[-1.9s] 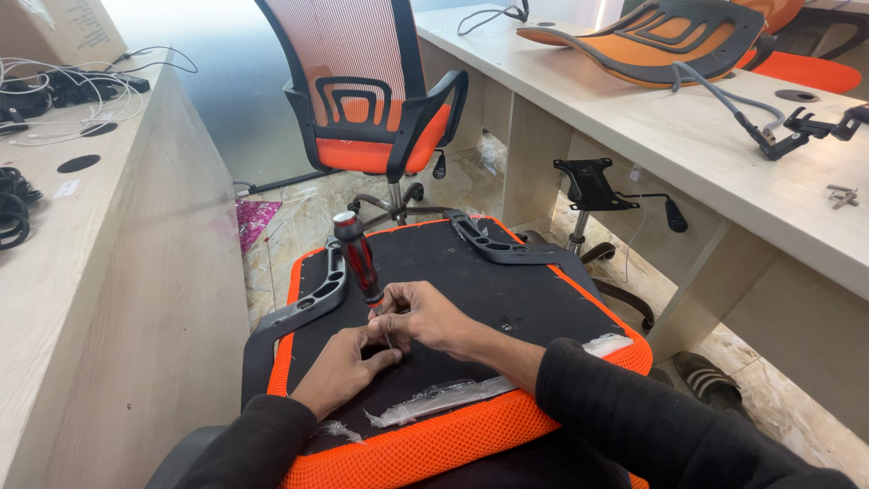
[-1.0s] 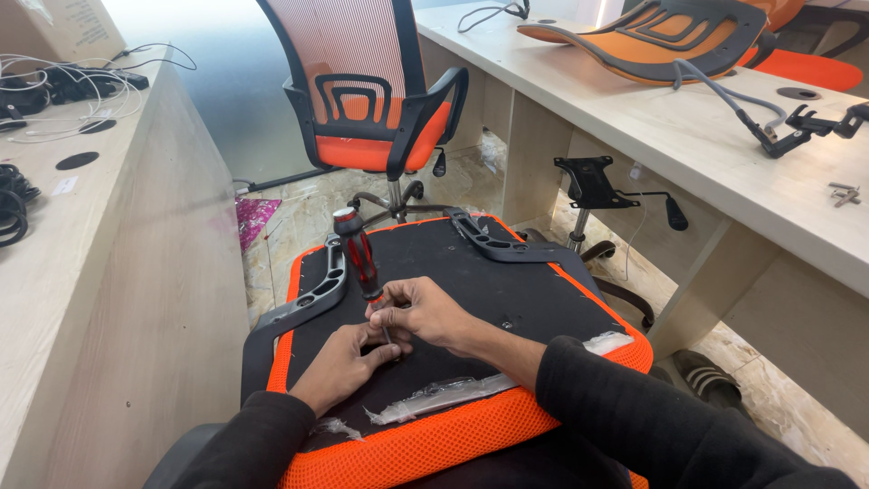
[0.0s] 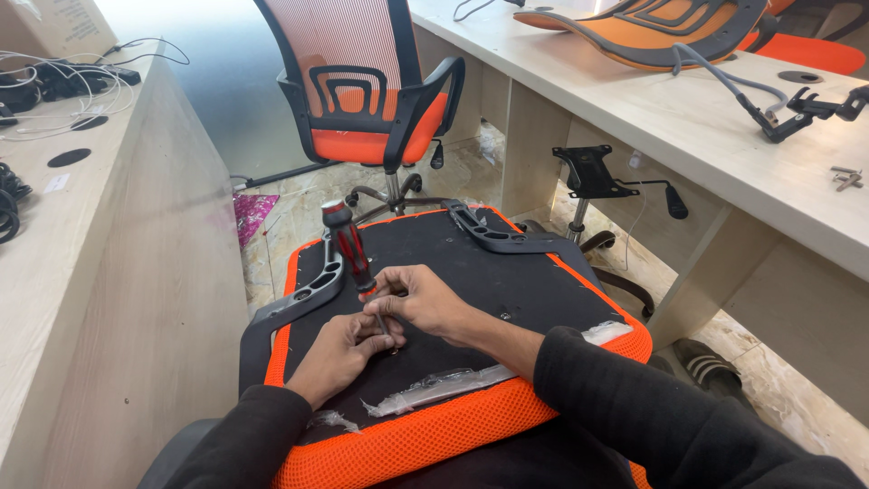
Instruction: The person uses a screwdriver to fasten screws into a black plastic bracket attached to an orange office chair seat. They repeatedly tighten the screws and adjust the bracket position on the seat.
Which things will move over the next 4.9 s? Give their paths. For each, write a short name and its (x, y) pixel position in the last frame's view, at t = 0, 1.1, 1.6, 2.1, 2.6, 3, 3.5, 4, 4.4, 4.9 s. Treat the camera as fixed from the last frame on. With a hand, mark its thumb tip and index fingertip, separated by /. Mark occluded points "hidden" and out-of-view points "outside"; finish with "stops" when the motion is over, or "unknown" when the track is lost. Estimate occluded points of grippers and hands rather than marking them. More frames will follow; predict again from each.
red and black screwdriver: (358, 266) (359, 271) (361, 268) (389, 254) (372, 253) (334, 224) (307, 200) (302, 201) (303, 190) (293, 195)
left hand: (392, 340)/(398, 337) (392, 341)/(396, 341) (389, 342)/(393, 334) (384, 340)/(386, 322) (304, 285)/(287, 300) (298, 288)/(292, 295) (301, 291)/(307, 283) (294, 285)/(310, 273) (292, 280)/(301, 266) (296, 284)/(311, 265)
right hand: (371, 304)/(370, 301) (360, 281)/(342, 275) (355, 284)/(350, 271) (376, 260)/(370, 259) (365, 262)/(369, 277) (328, 242)/(325, 240) (301, 226)/(298, 215) (297, 230)/(292, 215) (298, 219)/(294, 202) (295, 226)/(292, 201)

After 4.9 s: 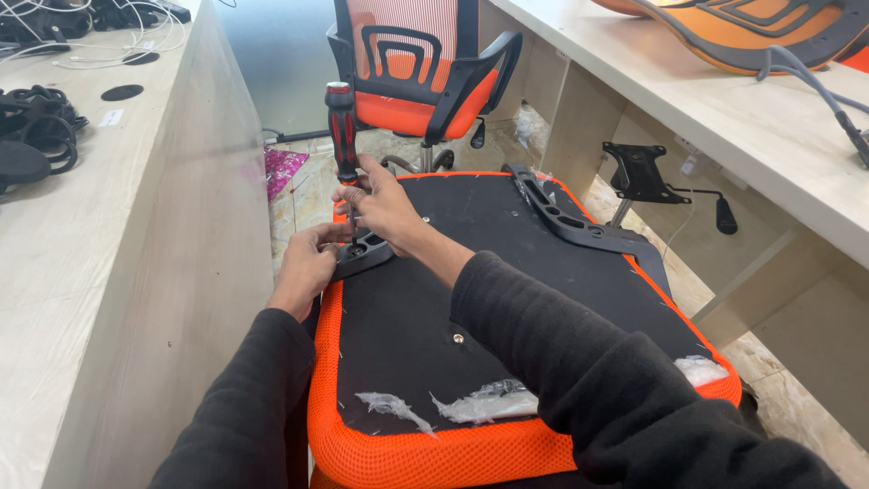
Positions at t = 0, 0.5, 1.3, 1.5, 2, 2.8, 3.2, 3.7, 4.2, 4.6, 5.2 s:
red and black screwdriver: (346, 156) (400, 154) (370, 161) (364, 160) (315, 168) (301, 171) (304, 169) (291, 175) (292, 176) (298, 171) (284, 170)
orange chair seat with black underside and brackets: (494, 299) (517, 294) (506, 297) (499, 297) (465, 293) stops
left hand: (337, 250)/(353, 232) (356, 232)/(352, 237) (345, 245)/(342, 244) (338, 246)/(334, 246) (295, 258)/(292, 257) (296, 259)/(298, 251) (323, 243)/(318, 230) (312, 240)/(312, 236) (315, 243)/(320, 244) (309, 247)/(310, 244) (319, 242)/(309, 238)
right hand: (345, 189)/(343, 162) (387, 181)/(386, 166) (364, 191)/(362, 168) (359, 190)/(359, 167) (310, 197)/(308, 177) (288, 198)/(293, 183) (295, 162)/(286, 177) (253, 143)/(266, 159) (249, 148)/(283, 171) (262, 176)/(294, 166) (278, 180)/(281, 176)

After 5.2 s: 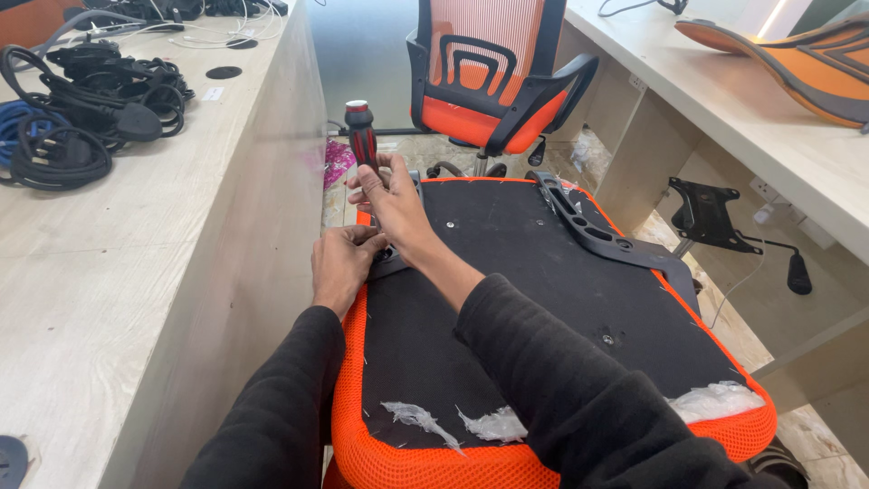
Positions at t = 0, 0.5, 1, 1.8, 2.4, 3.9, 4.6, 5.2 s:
red and black screwdriver: (367, 163) (353, 174) (358, 171) (370, 170) (365, 168) (353, 171) (356, 171) (347, 171)
right hand: (361, 172)/(362, 169) (360, 184)/(349, 181) (359, 189)/(357, 181) (370, 187)/(365, 184) (366, 189)/(358, 182) (356, 190)/(359, 179) (359, 186)/(351, 179) (350, 194)/(359, 186)

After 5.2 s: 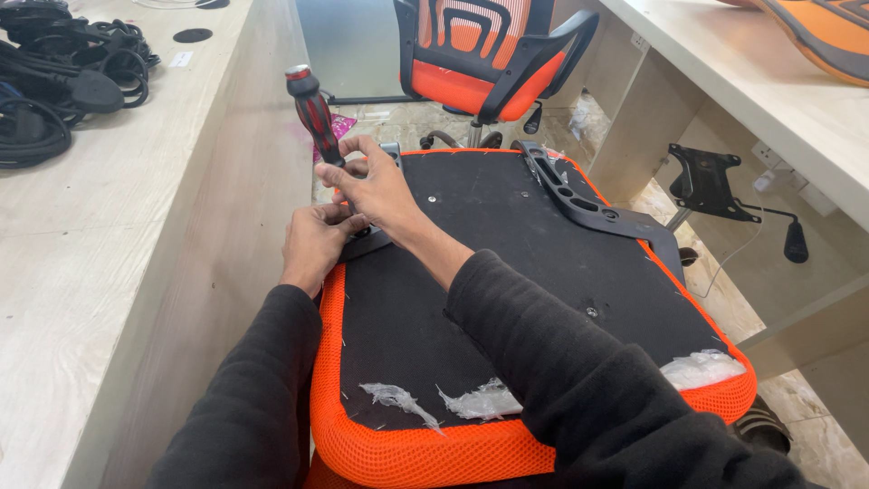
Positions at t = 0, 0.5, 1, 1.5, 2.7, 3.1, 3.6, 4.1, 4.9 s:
red and black screwdriver: (326, 141) (333, 139) (340, 138) (345, 135) (338, 137) (328, 136) (343, 130) (348, 131) (340, 136)
right hand: (329, 167)/(340, 158) (333, 164)/(338, 150) (340, 155)/(337, 149) (346, 157)/(353, 141) (342, 156)/(338, 146) (330, 158)/(334, 138) (343, 151)/(349, 128) (350, 151)/(350, 130) (337, 166)/(346, 143)

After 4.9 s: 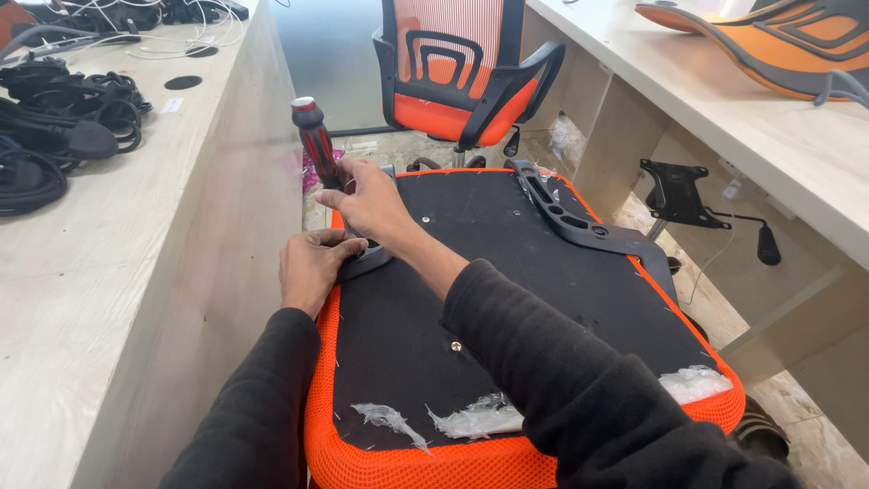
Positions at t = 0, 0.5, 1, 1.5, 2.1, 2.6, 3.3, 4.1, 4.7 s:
right hand: (324, 196)/(332, 173) (324, 194)/(328, 175) (323, 185)/(326, 161) (327, 185)/(326, 162) (326, 181)/(323, 159) (326, 186)/(323, 170) (315, 191)/(319, 170) (315, 191)/(324, 169) (319, 179)/(320, 165)

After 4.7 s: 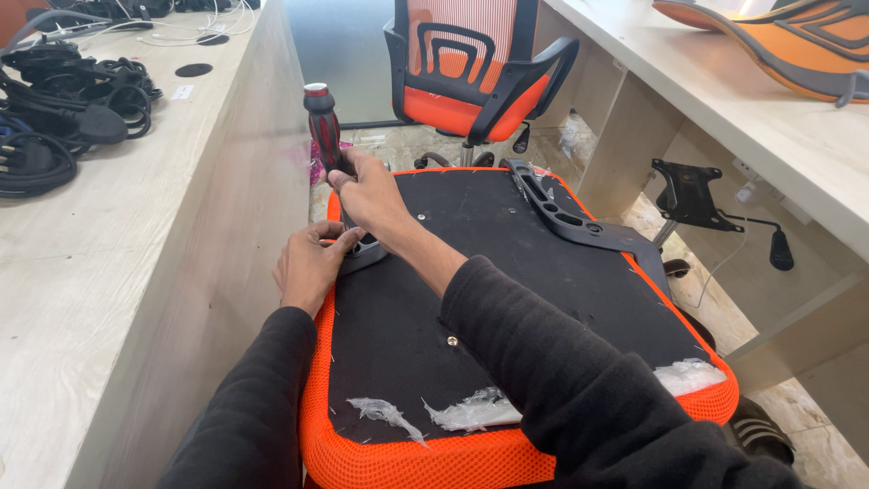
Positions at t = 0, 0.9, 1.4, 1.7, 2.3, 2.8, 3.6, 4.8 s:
red and black screwdriver: (331, 155) (327, 156) (319, 163) (332, 156) (329, 158) (312, 163) (323, 160) (322, 160)
right hand: (329, 169)/(330, 155) (321, 173)/(322, 167) (315, 181)/(330, 164) (327, 174)/(334, 161) (321, 183)/(333, 176) (308, 188)/(323, 175) (328, 180)/(331, 156) (316, 184)/(325, 164)

